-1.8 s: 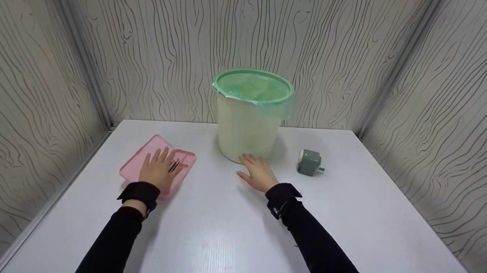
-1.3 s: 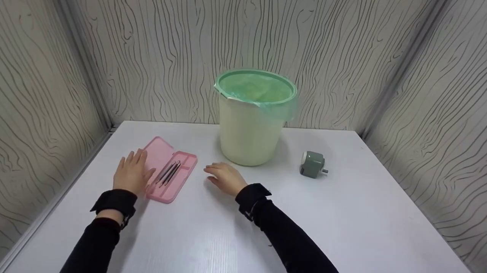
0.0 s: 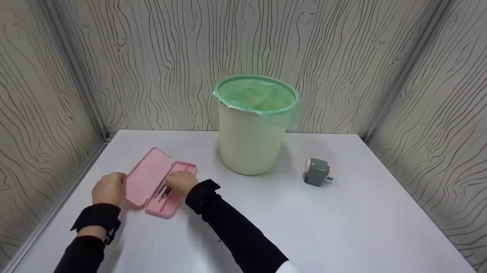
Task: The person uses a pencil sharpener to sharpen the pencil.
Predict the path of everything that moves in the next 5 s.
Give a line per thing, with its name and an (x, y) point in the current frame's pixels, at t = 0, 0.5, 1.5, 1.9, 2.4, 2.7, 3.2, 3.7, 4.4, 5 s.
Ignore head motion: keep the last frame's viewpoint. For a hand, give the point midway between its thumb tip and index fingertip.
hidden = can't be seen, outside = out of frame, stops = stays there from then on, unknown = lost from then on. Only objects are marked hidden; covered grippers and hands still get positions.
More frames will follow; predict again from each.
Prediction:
teal pencil: hidden hidden hidden hidden hidden hidden hidden (197, 184) (242, 187) (258, 190)
left hand: (132, 187) (134, 186) (137, 185) (136, 185) (137, 185) (137, 184) (140, 180) (160, 178) (213, 192) (256, 204)
right hand: (181, 193) (176, 194) (176, 195) (176, 194) (180, 194) (179, 193) (176, 194) (204, 193) (247, 191) (265, 193)

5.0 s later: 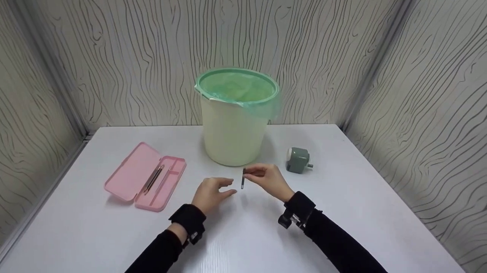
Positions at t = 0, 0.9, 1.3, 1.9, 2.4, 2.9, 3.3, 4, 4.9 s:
teal pencil: (243, 179) (241, 179) (235, 180) (237, 184) stops
right hand: (250, 181) (248, 182) (251, 183) (251, 190) (252, 190) (251, 194) (256, 194) (299, 163) (300, 163)

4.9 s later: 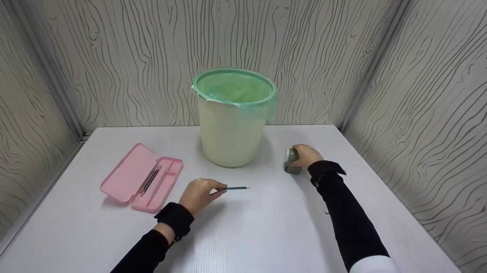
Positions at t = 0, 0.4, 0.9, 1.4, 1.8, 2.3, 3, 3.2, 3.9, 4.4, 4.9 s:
green hand-crank pencil sharpener: (293, 161) (293, 161) (286, 165) (270, 181) (259, 191) stops
right hand: (298, 164) (298, 165) (292, 170) (276, 185) (265, 196) (263, 200) (263, 200) (264, 201) stops

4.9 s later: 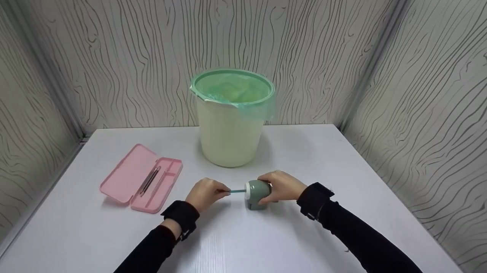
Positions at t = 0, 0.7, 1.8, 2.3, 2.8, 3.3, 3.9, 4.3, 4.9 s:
left hand: (236, 200) (237, 200) (242, 199) (243, 199) (244, 198) (244, 198) (253, 196) (263, 197) (262, 197)

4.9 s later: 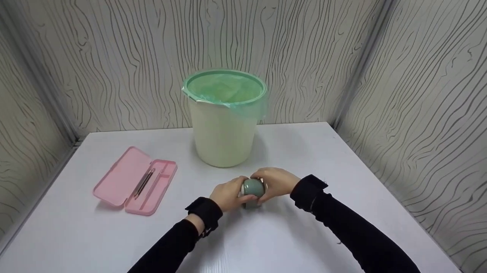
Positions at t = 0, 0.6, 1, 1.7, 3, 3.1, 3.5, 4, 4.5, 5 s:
green hand-crank pencil sharpener: (253, 192) (241, 194) stops
left hand: (257, 196) (246, 196) stops
right hand: (261, 200) (261, 185) (261, 185) (259, 186) (262, 204) (263, 206) (264, 207) stops

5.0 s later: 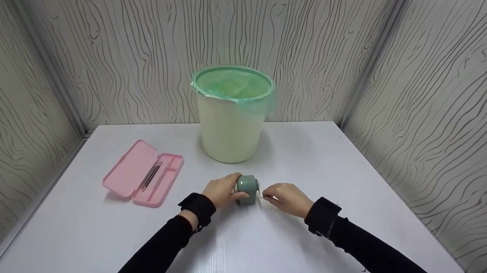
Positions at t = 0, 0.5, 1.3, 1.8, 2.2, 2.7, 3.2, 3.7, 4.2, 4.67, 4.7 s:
right hand: (271, 205) (272, 201) (270, 189) (269, 184) (267, 181) (268, 181) (267, 180) (268, 181) (266, 184) (268, 193) (268, 194)

